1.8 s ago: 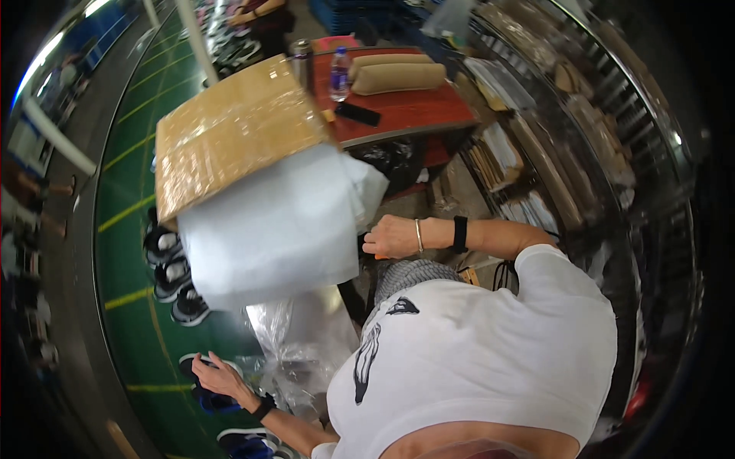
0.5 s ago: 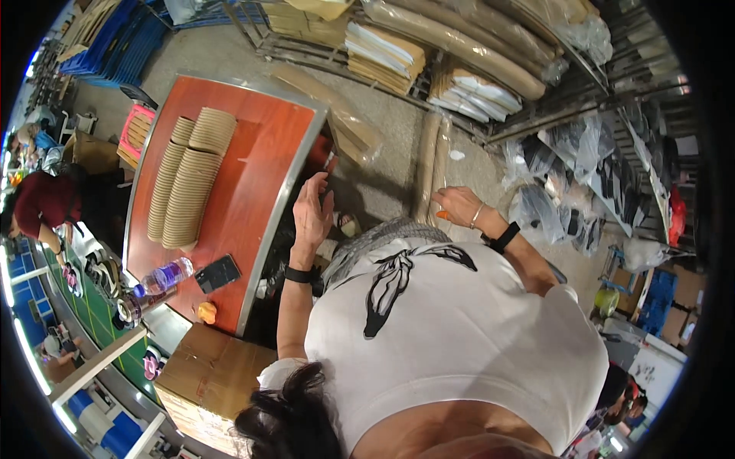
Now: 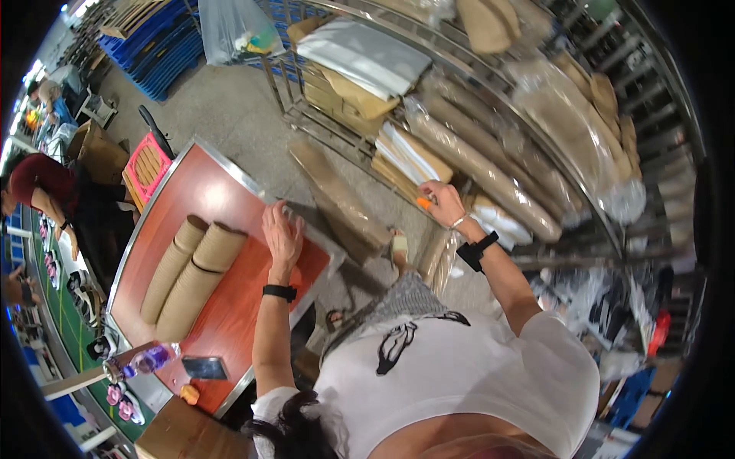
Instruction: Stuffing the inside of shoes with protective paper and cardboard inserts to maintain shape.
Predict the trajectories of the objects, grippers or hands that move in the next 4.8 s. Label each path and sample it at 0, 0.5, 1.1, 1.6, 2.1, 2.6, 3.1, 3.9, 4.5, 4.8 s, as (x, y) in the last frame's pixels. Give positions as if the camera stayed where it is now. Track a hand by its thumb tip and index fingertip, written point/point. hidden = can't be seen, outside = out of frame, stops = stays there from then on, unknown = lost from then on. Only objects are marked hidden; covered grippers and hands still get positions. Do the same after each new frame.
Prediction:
left hand: (300, 220)/(287, 201) (304, 220)/(283, 203) (299, 224)/(286, 218) (299, 226)/(287, 219) (296, 227)/(286, 216) (295, 229)/(286, 218) stops
right hand: (421, 200)/(422, 187) (384, 79)/(394, 71) (395, 67)/(396, 65) (402, 47)/(406, 43) (387, 73)/(386, 64) (376, 86)/(372, 71) (389, 68)/(388, 65) (387, 67)/(381, 58) (389, 66)/(391, 61) (380, 78)/(379, 66)

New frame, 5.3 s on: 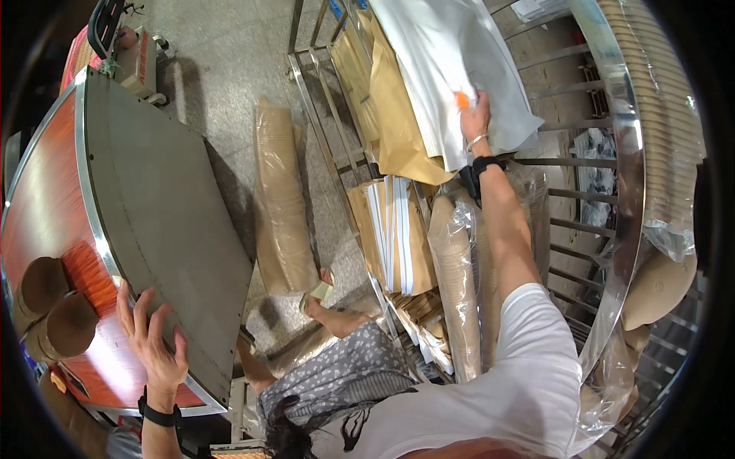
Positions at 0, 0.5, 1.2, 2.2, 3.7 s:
bunch of white tissue paper: (463, 69) (465, 73) (448, 106) (337, 284) (338, 271)
white stuffing paper: hidden hidden hidden (458, 77) (481, 82)
left hand: (174, 331)/(164, 312) (170, 331)/(163, 311) (196, 322)/(178, 299) (333, 319)/(328, 312) (350, 314)/(345, 310)
right hand: (466, 98)/(481, 95) (463, 100)/(469, 95) (447, 201)/(456, 182) (450, 107)/(464, 89) (492, 89)/(499, 91)

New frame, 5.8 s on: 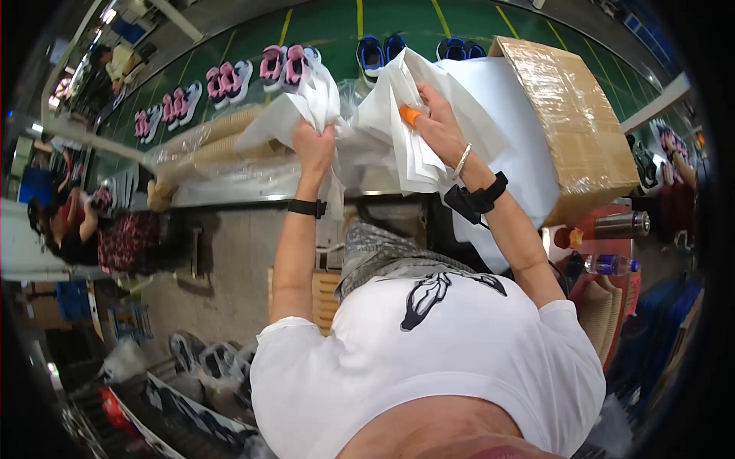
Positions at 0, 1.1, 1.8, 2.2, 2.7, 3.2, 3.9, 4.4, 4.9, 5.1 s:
bunch of white tissue paper: (301, 112) (285, 138) stops
white stuffing paper: (416, 120) (350, 63) (357, 59) (361, 17) (348, 35) (398, 27) (312, 20) (331, 6) (322, 33) (318, 44)
left hand: (332, 120)/(322, 119) (311, 82)/(308, 74) (326, 99)/(325, 89) (314, 81)/(318, 73) (346, 60)/(343, 34) (351, 177)/(362, 171) (330, 37)/(346, 27) (343, 37)/(341, 25) (335, 36)/(330, 25) (328, 28)/(321, 30)
right hand: (403, 107)/(401, 90) (382, 68)/(376, 59) (379, 59)/(378, 52) (395, 7)/(391, 1) (361, 46)/(351, 18) outside (329, 12)/outside (332, 24)/outside (322, 47)/(340, 8) (304, 74)/(328, 42)

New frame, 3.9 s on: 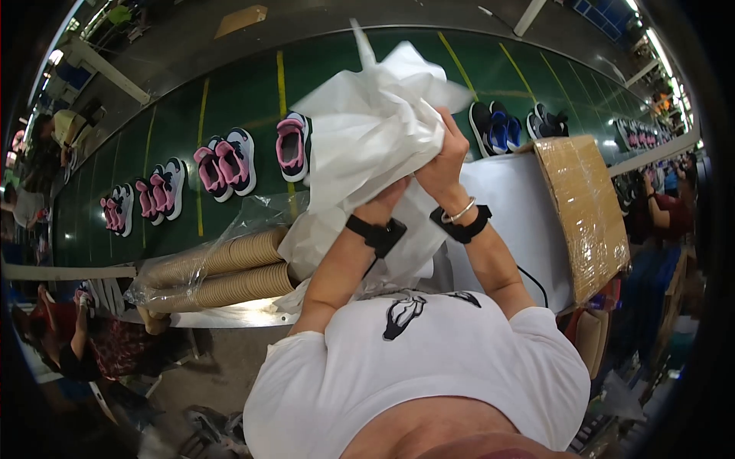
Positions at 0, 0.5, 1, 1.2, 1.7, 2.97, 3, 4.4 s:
white stuffing paper: (373, 126) (413, 121) (399, 159) (394, 174) (421, 150) (459, 138) (457, 138) hidden
pair of pink and navy sneakers: (295, 146) (295, 146) (295, 146) (295, 146) (295, 146) (295, 146) (295, 146) (314, 137)
left hand: (393, 151)/(403, 130) (427, 170)/(417, 144) (421, 170)/(403, 144) (410, 156)/(394, 152) (408, 104)/(402, 114) (450, 125)/(447, 119) (449, 124)/(446, 118) (235, 166)/(226, 168)
right hand: (412, 131)/(420, 108) (421, 157)/(441, 120) (397, 177)/(424, 126) (379, 217)/(392, 159) (430, 176)/(440, 141) (461, 170)/(461, 154) (459, 170)/(459, 153) (303, 162)/(312, 156)

